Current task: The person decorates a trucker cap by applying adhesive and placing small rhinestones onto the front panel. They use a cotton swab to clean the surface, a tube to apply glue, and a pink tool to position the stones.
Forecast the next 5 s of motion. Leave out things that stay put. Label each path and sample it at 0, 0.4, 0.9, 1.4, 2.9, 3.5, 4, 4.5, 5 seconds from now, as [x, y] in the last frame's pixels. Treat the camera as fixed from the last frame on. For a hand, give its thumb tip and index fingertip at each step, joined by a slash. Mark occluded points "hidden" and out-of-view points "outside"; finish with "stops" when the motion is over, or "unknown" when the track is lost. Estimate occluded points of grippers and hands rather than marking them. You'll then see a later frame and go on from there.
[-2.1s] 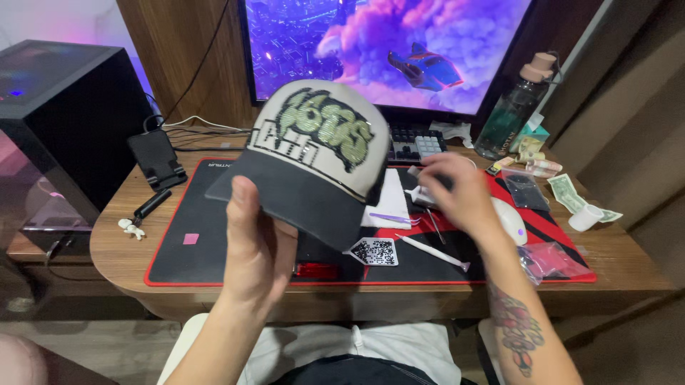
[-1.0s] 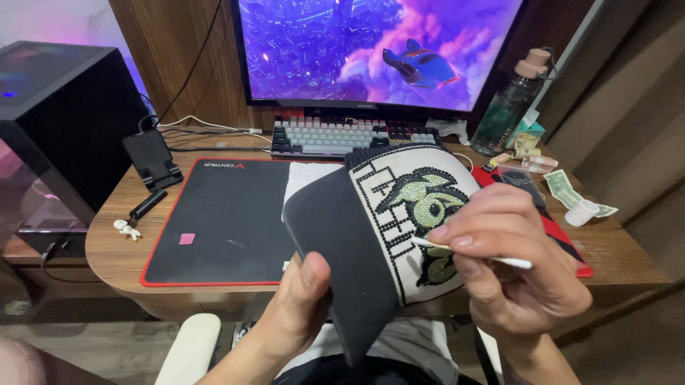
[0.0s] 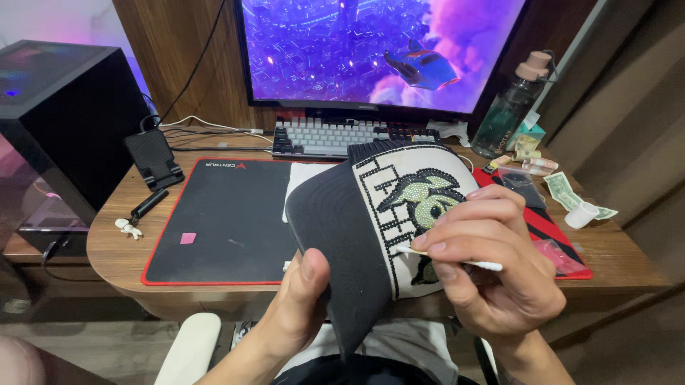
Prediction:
black and white trucker cap: [377, 233] [377, 234] [376, 233] [375, 233] [374, 236] [373, 235] [381, 240] [304, 184] [242, 152]
cotton swab: [449, 258] [449, 258] [447, 258] [448, 259] [444, 257] [435, 253] [499, 216] [475, 158] [405, 208]
left hand: [313, 256]/[362, 230] [313, 260]/[358, 221] [313, 261]/[356, 227] [313, 262]/[355, 222] [310, 259]/[355, 222] [309, 254]/[357, 216] [279, 210]/[358, 193] [180, 173]/[271, 139] [110, 157]/[215, 112]
right hand: [436, 250]/[433, 252] [438, 250]/[434, 250] [437, 252]/[433, 252] [440, 255]/[436, 256] [438, 254]/[434, 254] [433, 252]/[427, 249] [506, 222]/[496, 216] [492, 170]/[492, 163] [408, 210]/[404, 214]

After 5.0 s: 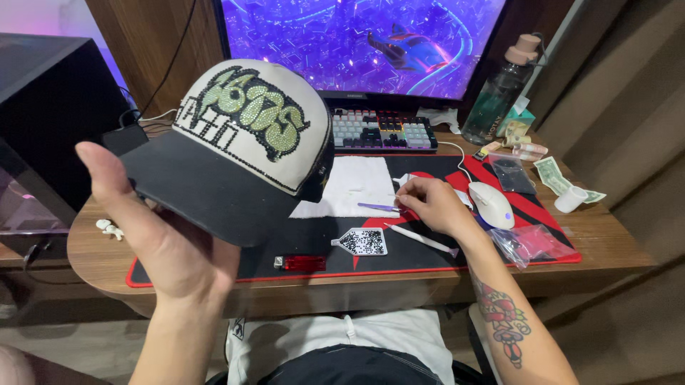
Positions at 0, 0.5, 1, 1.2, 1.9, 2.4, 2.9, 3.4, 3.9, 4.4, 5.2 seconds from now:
black and white trucker cap: [230, 148] [239, 152] [238, 151] [244, 150] [250, 153] [252, 155] [255, 156] [255, 157] [336, 191] [366, 213] [367, 211]
white rhinestone pen with pink end: [422, 238] [422, 238] [422, 238] [422, 238] [418, 184] [396, 202] [386, 202] [396, 196] [533, 210] [538, 247] [537, 249]
left hand: [82, 161]/[198, 104] [96, 159]/[208, 107] [88, 159]/[206, 101] [99, 158]/[209, 100] [110, 158]/[213, 114] [117, 158]/[211, 125] [120, 160]/[214, 121] [126, 159]/[210, 120] [308, 231]/[313, 188] [362, 294]/[391, 228] [367, 304]/[386, 226]
right hand: [401, 198]/[398, 202] [403, 202]/[400, 200] [423, 182]/[422, 178] [410, 205]/[418, 213] [410, 200]/[398, 155] [369, 215]/[369, 216] [366, 224]/[365, 228] [372, 215]/[371, 221] [460, 209]/[445, 206] [446, 232]/[435, 227] [442, 230]/[432, 230]

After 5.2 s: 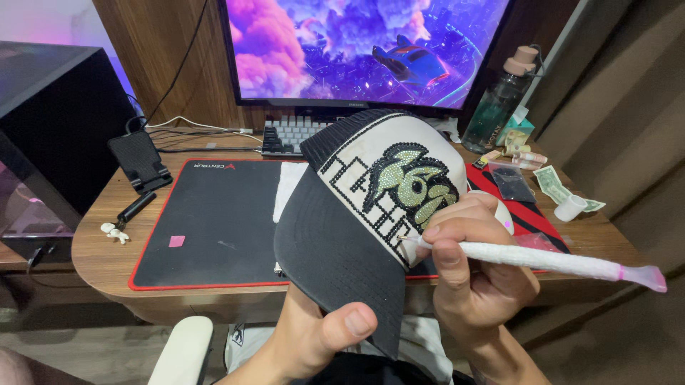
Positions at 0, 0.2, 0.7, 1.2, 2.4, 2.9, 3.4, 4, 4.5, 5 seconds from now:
black and white trucker cap: [370, 219] [371, 219] [371, 220] [371, 220] [245, 151] [241, 151] [244, 151] [257, 157] [361, 208] [368, 217]
white rhinestone pen with pink end: [537, 259] [537, 259] [534, 261] [531, 260] [404, 180] [384, 200] [379, 204] [397, 195] [516, 225] [522, 242]
left hand: [370, 311]/[389, 235] [366, 309]/[380, 231] [368, 309]/[378, 234] [368, 307]/[378, 237] [156, 180]/[201, 122] [152, 180]/[205, 125] [157, 179]/[206, 126] [186, 182]/[224, 133] [327, 241]/[331, 198] [360, 281]/[377, 231]
right hand: [444, 239]/[434, 239] [443, 240]/[433, 239] [441, 241]/[431, 239] [439, 239]/[430, 239] [374, 190]/[373, 197] [362, 218]/[362, 227] [359, 223]/[361, 233] [372, 210]/[371, 212] [447, 223]/[436, 221] [441, 233]/[432, 228]

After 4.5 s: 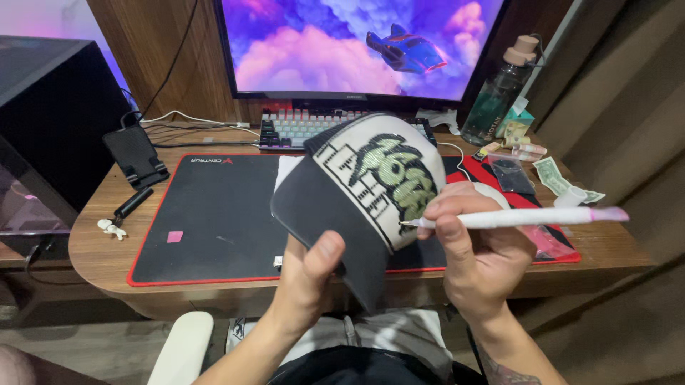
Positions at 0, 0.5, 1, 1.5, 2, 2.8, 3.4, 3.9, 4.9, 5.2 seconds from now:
black and white trucker cap: [359, 203] [365, 211] stops
white rhinestone pen with pink end: [516, 218] [522, 235] [519, 237] [518, 242] [515, 243] [512, 243] [511, 238] [510, 248] [508, 263] [551, 247]
left hand: [325, 236]/[328, 193] [357, 277]/[375, 226] [362, 282]/[382, 230] [361, 284]/[381, 230] [361, 283]/[378, 227] [358, 278]/[374, 231] [356, 272]/[370, 226] [352, 272]/[357, 218] [350, 270]/[363, 223] [335, 253]/[353, 215]
right hand: [446, 217]/[435, 215] [440, 227]/[431, 223] [436, 229]/[429, 226] [435, 228]/[429, 228] [433, 229]/[427, 228] [429, 229]/[425, 228] [434, 225]/[425, 225] [425, 229]/[418, 228] [422, 241]/[417, 228] [470, 214]/[471, 205]

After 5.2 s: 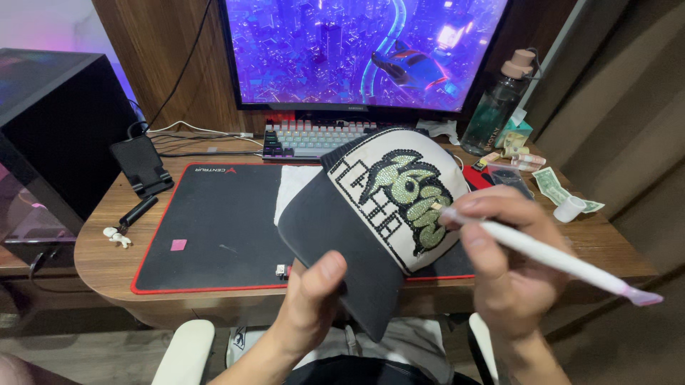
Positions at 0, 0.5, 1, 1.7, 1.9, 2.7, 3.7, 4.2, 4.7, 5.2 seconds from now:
black and white trucker cap: [370, 222] [360, 183] [335, 171] [328, 168] [328, 167] [330, 170] [217, 119] [251, 124] [214, 155] [229, 177]
white rhinestone pen with pink end: [548, 255] [532, 192] [479, 212] [472, 251] [473, 251] [471, 262] [508, 162] [579, 217] [503, 207] [458, 213]
left hand: [337, 261]/[355, 223] [369, 264]/[367, 219] [376, 248]/[363, 204] [380, 262]/[369, 225] [379, 263]/[369, 228] [375, 258]/[366, 219] [267, 183]/[225, 141] [197, 159]/[210, 150] [154, 187]/[172, 184] [191, 203]/[206, 198]
right hand: [469, 222]/[469, 213] [504, 167]/[490, 146] [471, 207]/[449, 199] [434, 263]/[428, 251] [434, 263]/[428, 250] [426, 279]/[428, 265] [475, 161]/[469, 169] [555, 214]/[561, 208] [475, 205]/[478, 202] [435, 222]/[435, 205]

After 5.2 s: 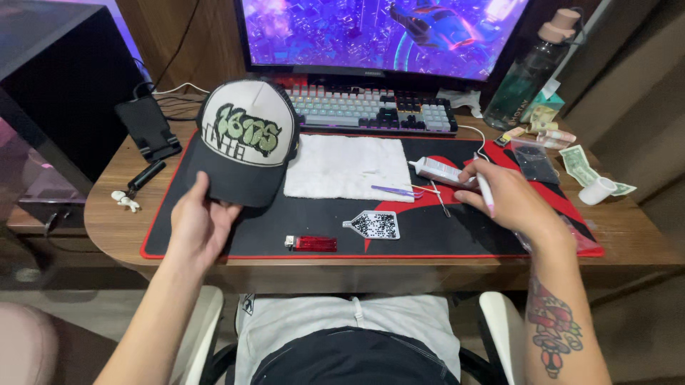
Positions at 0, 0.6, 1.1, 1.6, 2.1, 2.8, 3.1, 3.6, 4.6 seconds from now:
white rhinestone pen with pink end: [484, 190] [668, 240] [589, 247] [470, 177] [491, 149] [450, 168] [426, 171] [447, 185] [564, 285]
white glue tube: [443, 173] [443, 173] [443, 173] [444, 170] [464, 129] [435, 154] hidden hidden [472, 173]
small pink wax square: [192, 211] [192, 211] [192, 211] [192, 211] [192, 211] [192, 211] [184, 212] [224, 215] [411, 231]
left hand: [203, 169]/[219, 164] [255, 211]/[250, 225] [351, 245]/[346, 239] [393, 194]/[395, 181] [364, 172]/[367, 155] [309, 229]/[305, 205] [182, 213]/[176, 194] [219, 196]/[215, 195] [422, 241]/[426, 235]
right hand: [458, 199]/[460, 181] [620, 250]/[635, 234] [542, 265]/[563, 236] [451, 190]/[461, 167] [458, 155]/[482, 138] [423, 167]/[435, 153] [396, 170]/[399, 153] [411, 163]/[394, 150] [506, 269]/[478, 241]

